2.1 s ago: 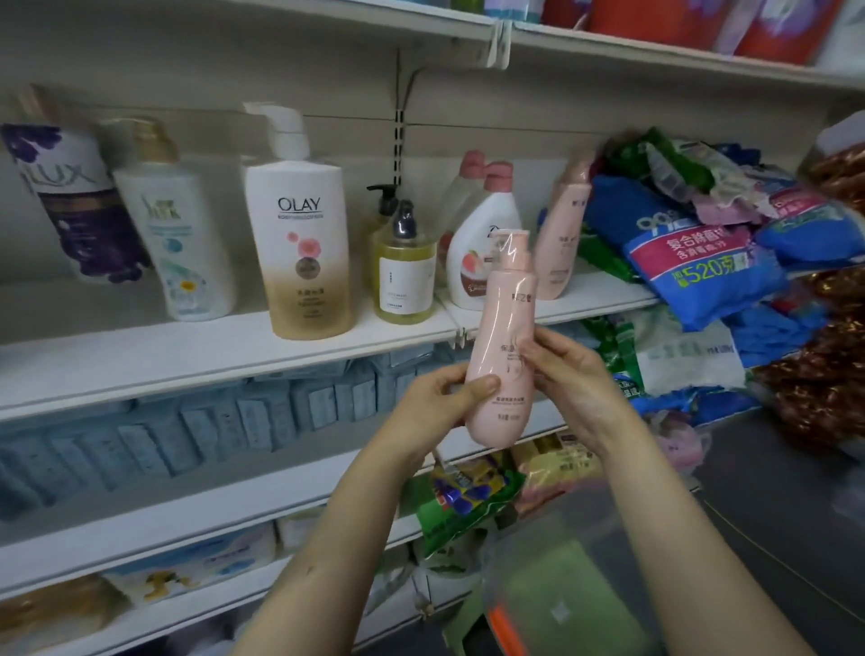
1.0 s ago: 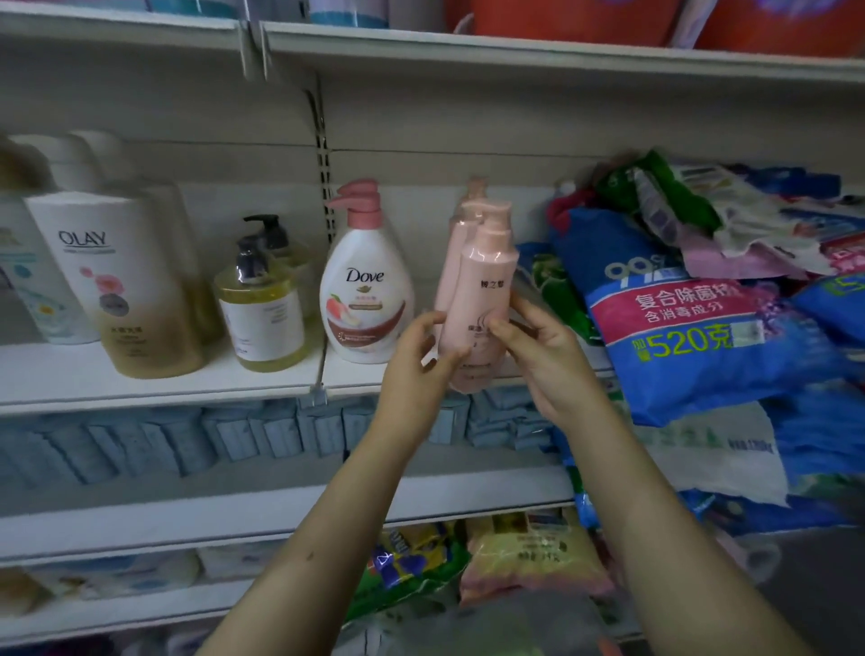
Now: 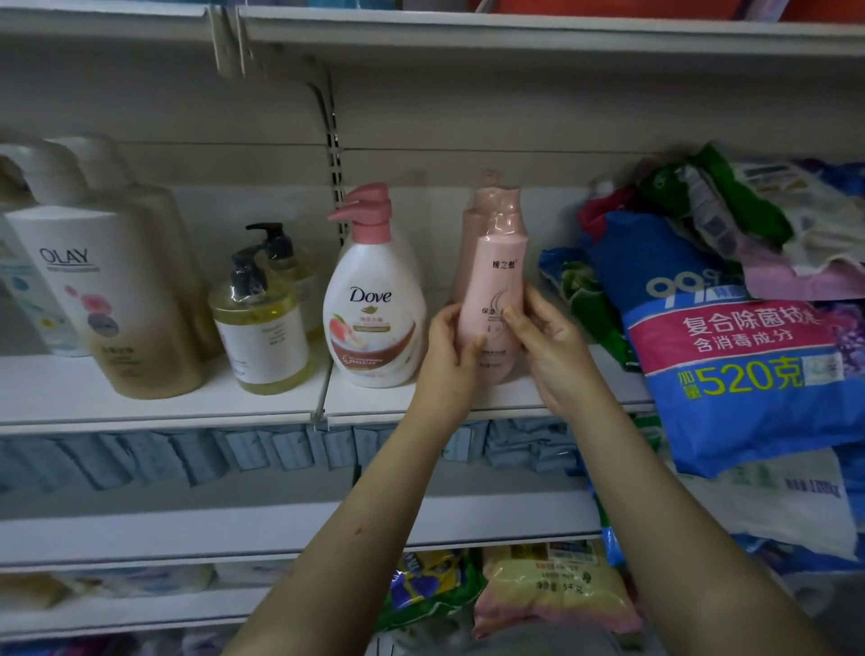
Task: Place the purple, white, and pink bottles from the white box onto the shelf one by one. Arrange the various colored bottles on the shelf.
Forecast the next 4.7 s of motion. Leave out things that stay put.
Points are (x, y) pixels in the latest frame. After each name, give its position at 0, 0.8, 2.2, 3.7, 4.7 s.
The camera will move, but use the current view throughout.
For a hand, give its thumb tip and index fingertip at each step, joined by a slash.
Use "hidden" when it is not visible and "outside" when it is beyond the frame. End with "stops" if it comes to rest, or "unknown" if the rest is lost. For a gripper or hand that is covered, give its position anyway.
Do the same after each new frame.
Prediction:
right hand: (502, 313)/(505, 280) (505, 321)/(513, 277) outside outside outside

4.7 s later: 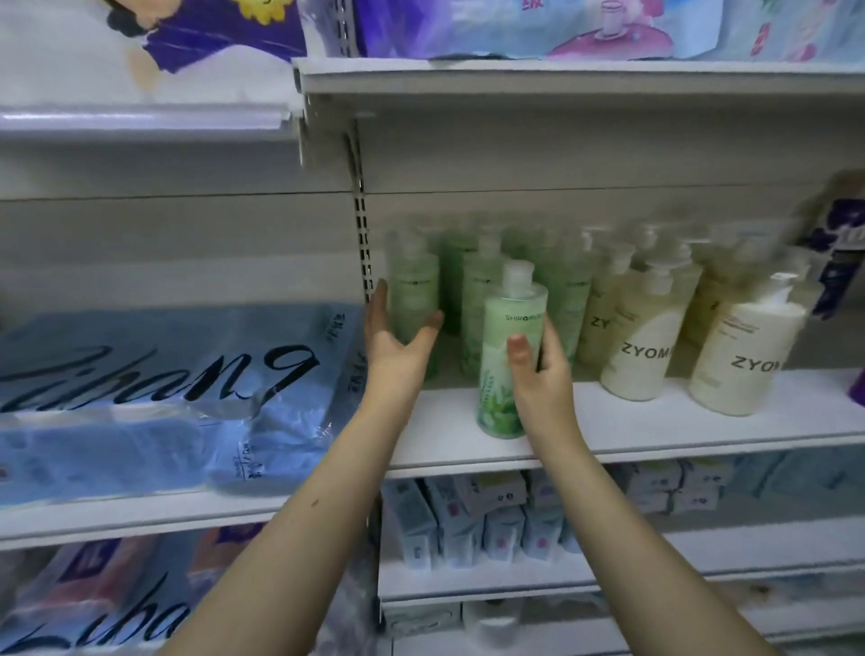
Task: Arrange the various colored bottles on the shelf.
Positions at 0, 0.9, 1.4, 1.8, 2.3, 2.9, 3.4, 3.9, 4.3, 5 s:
green bottle with clear cap: (414, 308) (432, 348) (436, 360) stops
left hand: (443, 308)/(386, 278) (434, 356)/(398, 326) (444, 365)/(408, 328) (428, 297)/(396, 270) (425, 259)/(419, 235) (426, 238)/(404, 215) (429, 250)/(416, 220) (438, 243)/(435, 233) (431, 243)/(433, 237) (424, 252)/(408, 231)

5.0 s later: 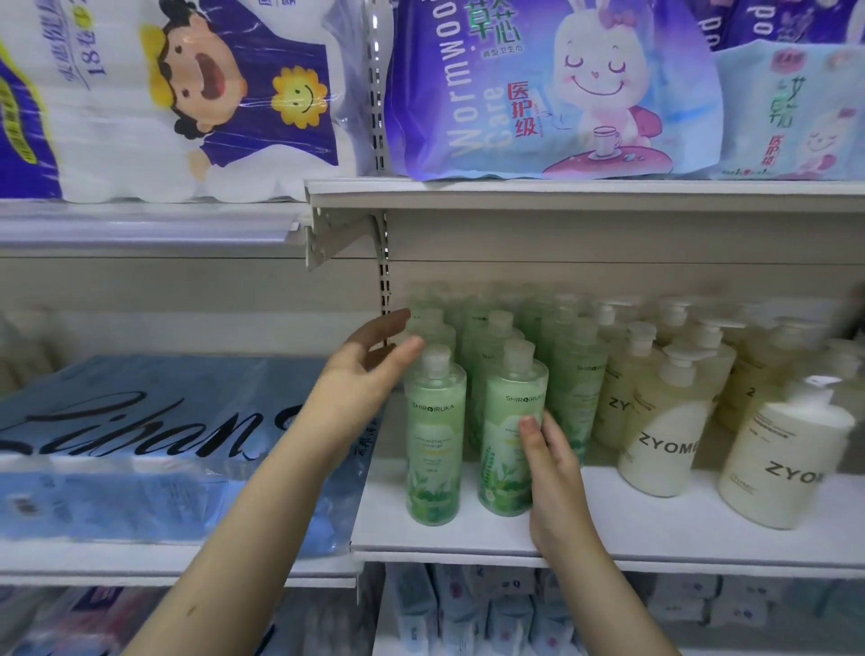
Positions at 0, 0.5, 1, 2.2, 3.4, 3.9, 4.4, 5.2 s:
green bottle with clear cap: (577, 390) (577, 390) (577, 390) (577, 390) (572, 391) (575, 395) (588, 415) (581, 414)
left hand: (424, 336)/(415, 310) (445, 483)/(422, 431) (442, 473)/(427, 431) (443, 506)/(443, 482) (541, 367)/(523, 379) (538, 390)/(537, 390) (562, 406)/(571, 405) (552, 409)/(575, 409)
right hand: (519, 416)/(510, 396) (509, 441)/(503, 415) (504, 460)/(511, 415) (593, 436)/(570, 419) (606, 383)/(586, 371) (599, 388)/(577, 379) (605, 414)/(569, 405) (593, 419)/(563, 414)

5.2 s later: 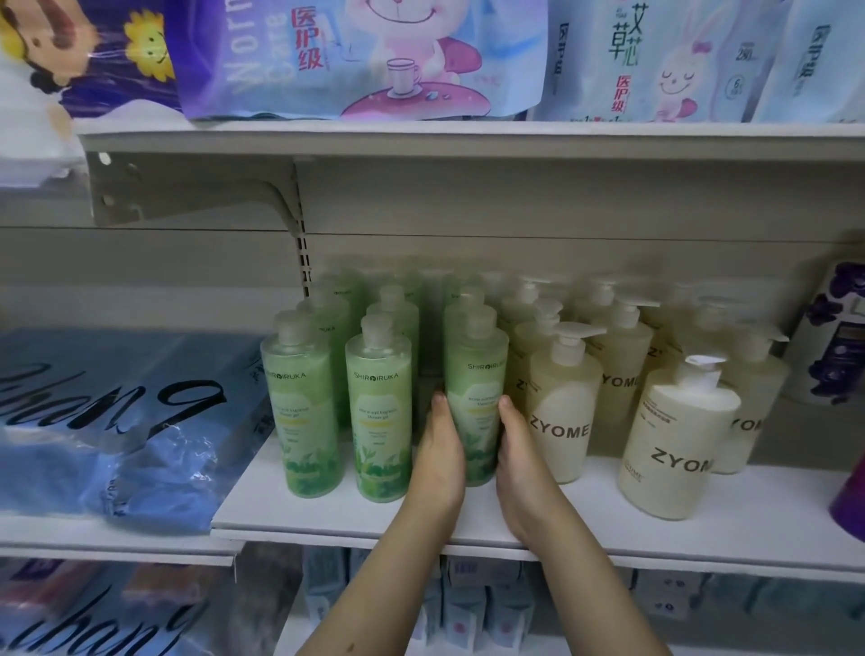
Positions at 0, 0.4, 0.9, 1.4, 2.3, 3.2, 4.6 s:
green bottle with clear cap: (476, 395) (476, 393) (476, 392) (477, 400) (483, 408) (479, 410) (477, 415)
left hand: (442, 388)/(475, 390) (439, 388)/(474, 388) (454, 418)/(451, 406) (453, 431)/(470, 418) (453, 443)/(465, 422) (450, 443)/(454, 420) (540, 389)/(558, 398)
right hand: (487, 401)/(459, 395) (490, 406)/(464, 398) (484, 421)/(465, 413) (484, 438)/(481, 420) (493, 460)/(492, 420) (493, 463)/(490, 429) (609, 388)/(583, 381)

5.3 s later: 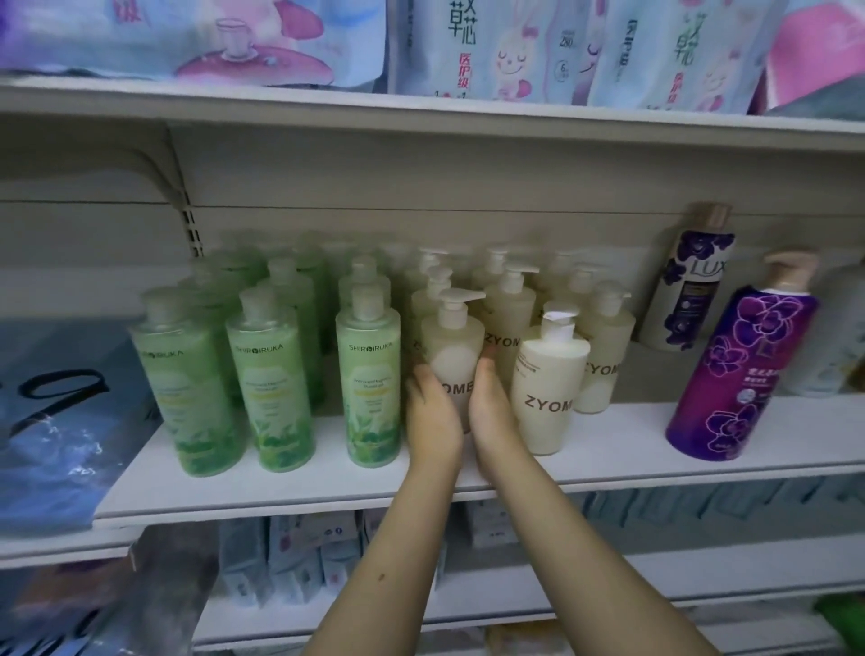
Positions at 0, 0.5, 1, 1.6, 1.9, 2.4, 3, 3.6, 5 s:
cream ZYOME pump bottle: (451, 368) (450, 397) (449, 390) (451, 395) stops
cream ZYOME pump bottle: (547, 392) (547, 392) (547, 392) (547, 392) (547, 392) (548, 392) (536, 377) (540, 389) (539, 391)
left hand: (420, 364)/(438, 365) (416, 391)/(441, 388) (418, 388)/(435, 383) (416, 420)/(431, 403) (451, 444)/(466, 429) (545, 379)/(526, 373) (509, 362)/(525, 362) (510, 372)/(538, 382) (567, 339)/(558, 333)
right hand: (485, 352)/(456, 354) (484, 381)/(466, 373) (486, 386)/(472, 377) (524, 403)/(497, 396) (598, 419)/(529, 426) (618, 382)/(588, 366) (560, 366)/(542, 361) (563, 378)/(546, 368) (624, 322)/(588, 331)

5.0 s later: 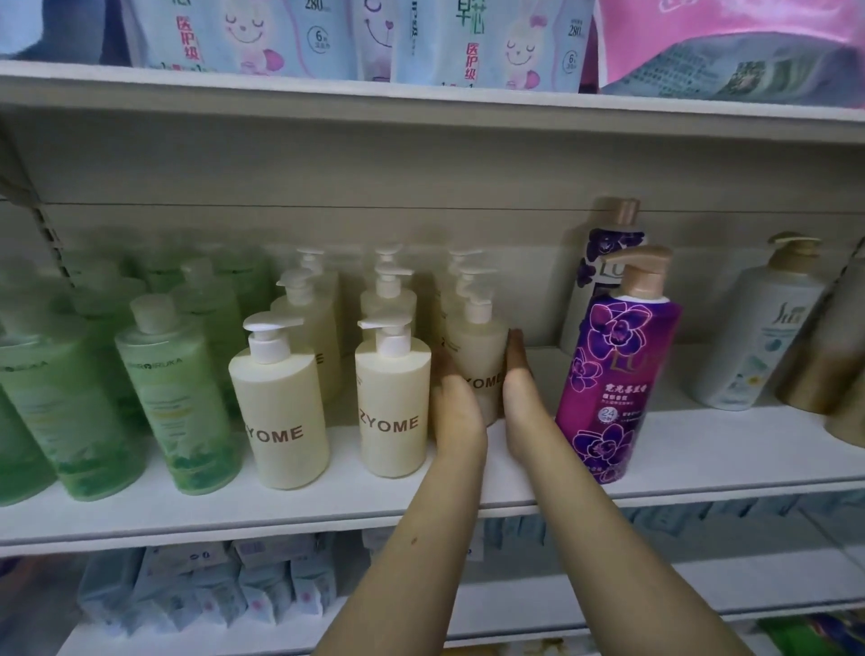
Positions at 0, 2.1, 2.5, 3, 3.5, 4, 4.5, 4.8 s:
cream ZYOME pump bottle: (477, 368) (487, 376) (488, 376) (486, 379) (490, 410) stops
left hand: (442, 348)/(440, 341) (449, 375)/(472, 380) (451, 371)/(477, 374) (457, 382)/(478, 398) (464, 405)/(486, 398) (460, 407)/(463, 392) (453, 445)/(446, 426) (579, 462)/(581, 441)
right hand: (510, 329)/(480, 338) (514, 352)/(474, 358) (513, 352)/(472, 360) (509, 370)/(486, 369) (529, 394)/(508, 382) (521, 395)/(492, 400) (554, 422)/(518, 424) (653, 442)/(596, 451)

